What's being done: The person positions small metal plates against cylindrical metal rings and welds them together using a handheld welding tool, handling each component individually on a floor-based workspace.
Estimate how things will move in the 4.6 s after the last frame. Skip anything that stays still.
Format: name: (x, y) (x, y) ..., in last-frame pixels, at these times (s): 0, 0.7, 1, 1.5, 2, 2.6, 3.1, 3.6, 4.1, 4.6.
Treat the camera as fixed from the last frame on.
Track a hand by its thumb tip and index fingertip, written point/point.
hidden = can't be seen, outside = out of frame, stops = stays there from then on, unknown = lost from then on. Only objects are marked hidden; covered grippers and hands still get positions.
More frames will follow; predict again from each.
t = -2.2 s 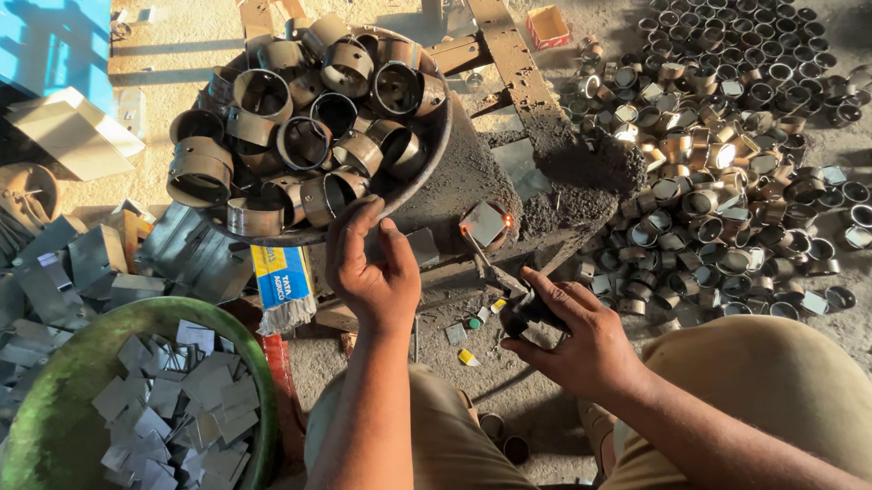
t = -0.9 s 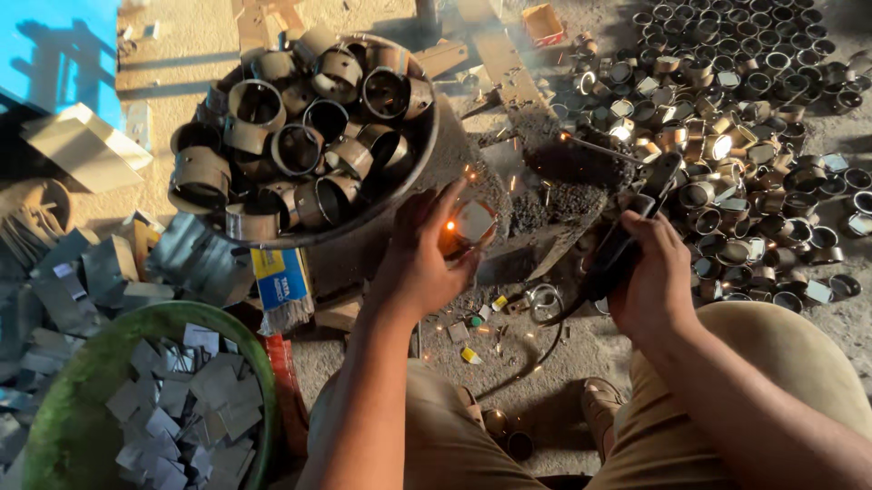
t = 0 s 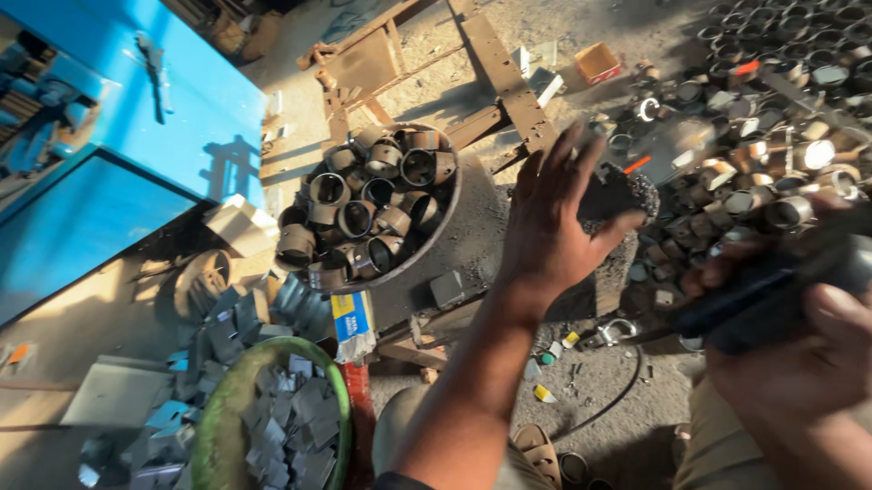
black welding electrode holder: (777, 283) (727, 263) (725, 266) (691, 272) (669, 280) (660, 283) (640, 283) (600, 289) (588, 296) (584, 298)
short steel ring: (392, 220) (399, 224) (385, 214) (494, 263) (487, 259) stops
small square metal plate: (448, 287) (448, 287) (448, 287) (448, 287) (438, 289) (445, 275) (491, 253) stops
left hand: (622, 227)/(591, 150) (422, 217)/(414, 223) (394, 222)/(383, 212) (480, 283)/(490, 257) (438, 310)/(424, 272) (447, 293)/(423, 262) (495, 277)/(464, 249) (497, 277)/(468, 248) (494, 272)/(484, 257) (494, 270)/(486, 261)
right hand: (805, 300)/(786, 234) (722, 273)/(717, 242) (721, 272)/(717, 227) (682, 279)/(684, 238) (669, 279)/(670, 252) (653, 283)/(655, 247) (630, 292)/(633, 256) (575, 322)/(604, 265) (556, 331)/(589, 267) (548, 336)/(584, 268)

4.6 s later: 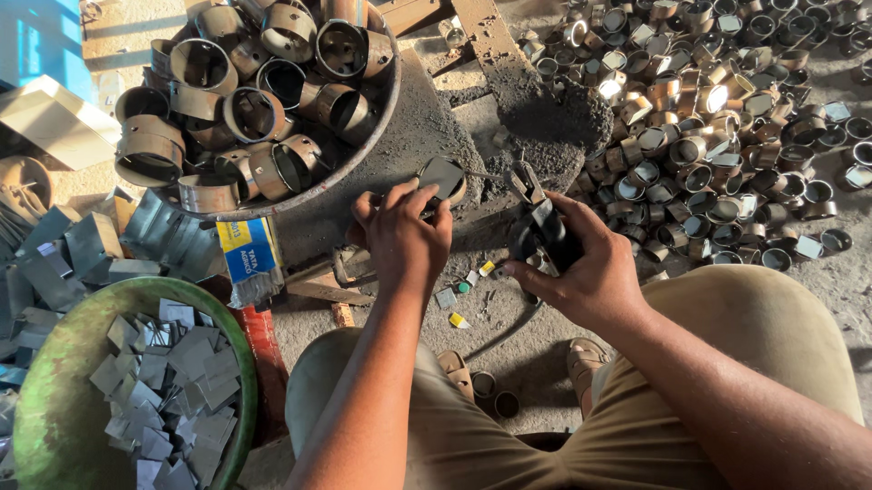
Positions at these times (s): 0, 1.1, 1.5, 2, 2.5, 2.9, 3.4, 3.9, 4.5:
black welding electrode holder: (548, 229) (536, 225) (538, 225) (557, 204) (482, 271) (475, 265) (475, 265) (562, 201) (552, 217)
left hand: (442, 201)/(431, 191) (445, 214)/(432, 202) (448, 207)/(435, 193) (416, 208)/(411, 179) (364, 204)/(355, 185) (354, 204)/(347, 185) (357, 206)/(345, 186) (358, 202)/(348, 185) (369, 202)/(361, 185)
right hand: (510, 270)/(547, 195) (504, 271)/(541, 198) (509, 265)/(543, 197) (539, 227)/(550, 189) (475, 301)/(472, 243) (470, 294)/(468, 237) (467, 288)/(467, 235) (549, 211)/(569, 163) (513, 252)/(561, 182)

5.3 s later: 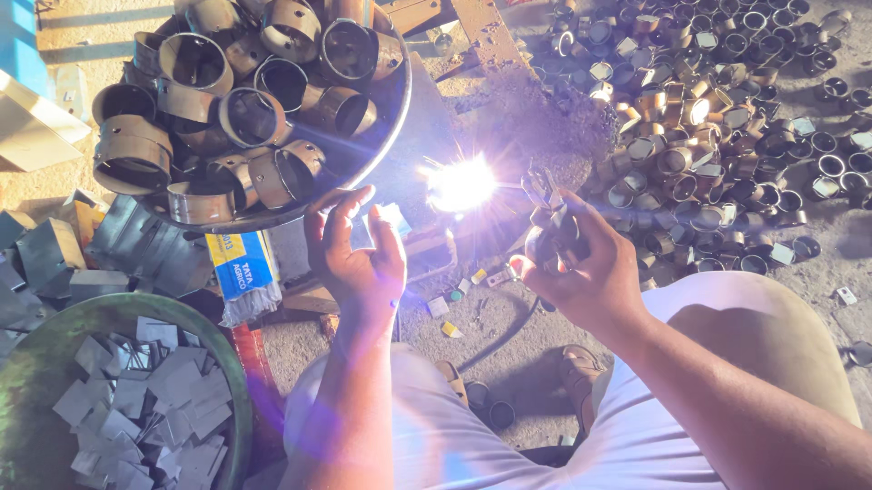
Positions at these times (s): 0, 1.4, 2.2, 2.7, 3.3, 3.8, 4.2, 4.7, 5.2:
black welding electrode holder: (553, 229) (497, 272) (493, 267) (519, 243) (655, 202) (748, 198) (687, 209) (670, 211) (646, 212)
short steel ring: (454, 192) (454, 192) (454, 192) (454, 192) (466, 200) (507, 199) hidden hidden hidden
small square metal plate: (454, 187) (454, 187) (454, 187) (454, 187) (462, 192) (509, 197) hidden hidden hidden
short steel ring: (252, 117) (252, 117) (252, 117) (252, 117) (252, 117) (252, 117) (252, 117) (252, 117) (270, 115)
left hand: (373, 211)/(367, 190) (371, 211)/(364, 191) (370, 210)/(363, 188) (369, 210)/(353, 188) (469, 227)/(457, 129) (506, 225)/(523, 148) (569, 191)/(566, 123) (305, 200)/(280, 188) (294, 131)/(284, 128)
right hand: (518, 266)/(558, 195) (480, 301)/(492, 228) (477, 303)/(486, 230) (493, 272)/(504, 234) (679, 161)/(650, 176) (775, 199)/(740, 150) (739, 173)/(672, 176) (696, 167)/(671, 171) (661, 172)/(638, 182)

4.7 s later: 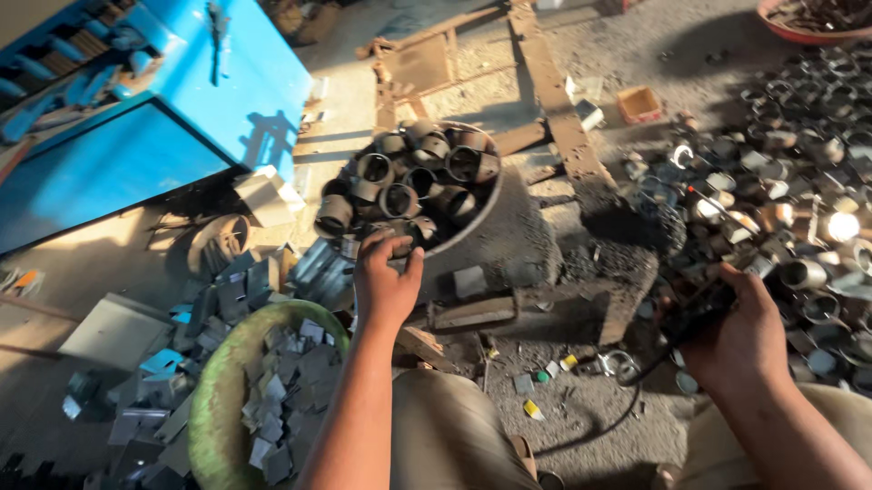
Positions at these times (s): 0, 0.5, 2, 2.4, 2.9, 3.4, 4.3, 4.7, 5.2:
black welding electrode holder: (708, 302) (703, 307) (676, 286) (672, 286) (667, 290) (667, 291) (654, 281) (641, 281) (636, 284)
short steel ring: (373, 170) (373, 170) (523, 263) (520, 251) stops
small square metal plate: (470, 282) (470, 282) hidden hidden (467, 274) (468, 273) (519, 250) stops
left hand: (419, 250)/(406, 241) (425, 210)/(419, 207) (500, 261)/(492, 254) (496, 259)/(481, 248) (461, 290)/(453, 262) (465, 288)/(459, 257) (523, 268)/(500, 251) stops
right hand: (732, 267)/(709, 268) (717, 272)/(696, 279) (668, 276)/(664, 277) (663, 275)/(663, 276) (659, 277)/(658, 278) (656, 279)/(660, 282) (637, 286)/(642, 278) (619, 297)/(637, 266) (615, 296)/(635, 265)

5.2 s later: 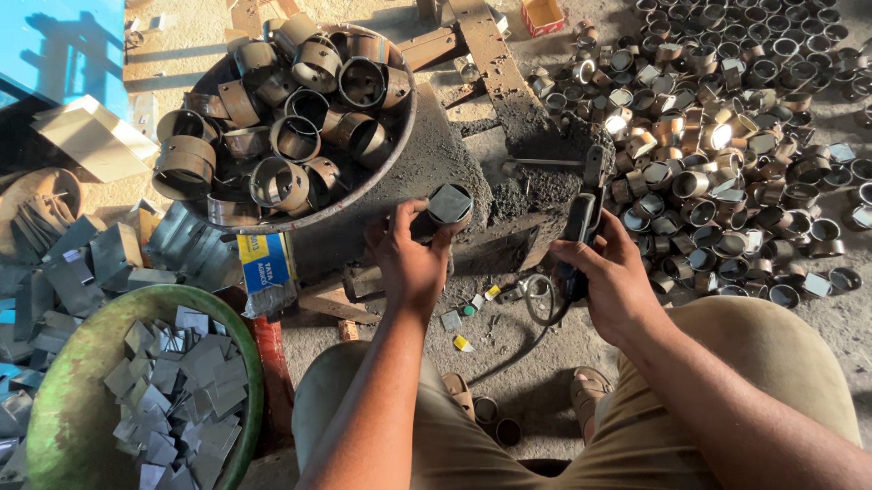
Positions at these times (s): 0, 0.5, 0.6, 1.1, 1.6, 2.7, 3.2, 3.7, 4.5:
black welding electrode holder: (580, 229) (564, 229) (558, 233) (547, 240) (543, 246) (548, 241) (560, 230) (496, 287) (487, 275)
left hand: (458, 224)/(424, 206) (457, 220)/(436, 204) (457, 222)/(444, 209) (452, 227)/(446, 215) (453, 225)/(446, 214) (454, 227)/(435, 209) (447, 241)/(445, 213) (374, 226)/(366, 200) (365, 225)/(353, 198)
right hand: (561, 246)/(576, 206) (528, 274)/(567, 205) (522, 279)/(564, 205) (515, 295)/(556, 213) (508, 300)/(548, 217) (510, 288)/(554, 214) (523, 269)/(559, 204) (496, 319)/(490, 247) (485, 311)/(481, 242)

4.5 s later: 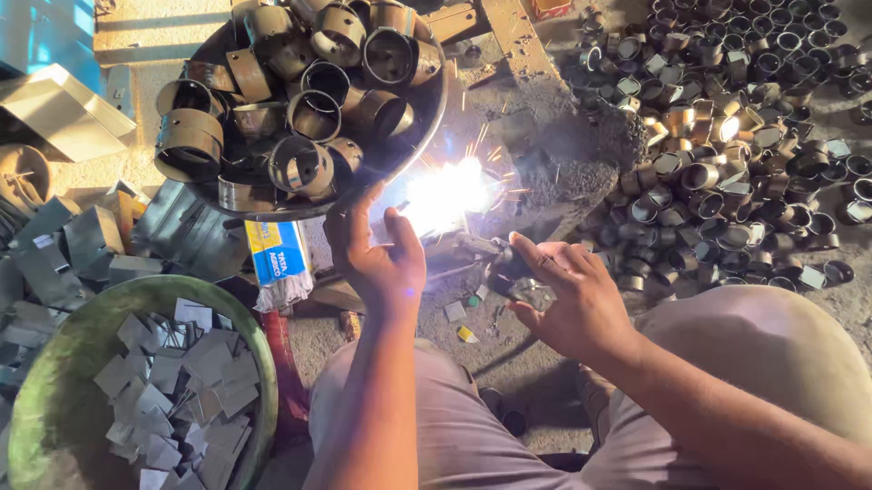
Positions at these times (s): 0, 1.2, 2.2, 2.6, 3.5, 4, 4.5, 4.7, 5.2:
black welding electrode holder: (518, 269) (672, 213) (684, 210) (688, 212) (703, 211) (682, 211) (677, 207) (673, 212) (664, 216)
short steel ring: (301, 167) (301, 167) (308, 155) (310, 150) (338, 139) (468, 195) (476, 193) stops
left hand: (389, 213)/(377, 184) (491, 230)/(493, 145) (442, 169)/(411, 128) (341, 138)/(321, 129) (333, 177)/(300, 137) (454, 201)/(437, 180) (409, 245)/(391, 206) (412, 242)/(396, 206) (434, 230)/(413, 202)
right hand: (513, 307)/(514, 235) (651, 228)/(672, 186) (668, 227)/(703, 171) (687, 201)/(683, 194) (691, 203)/(696, 199) (670, 206)/(673, 197) (668, 204)/(671, 201) (664, 206)/(668, 203) (656, 214)/(658, 203)

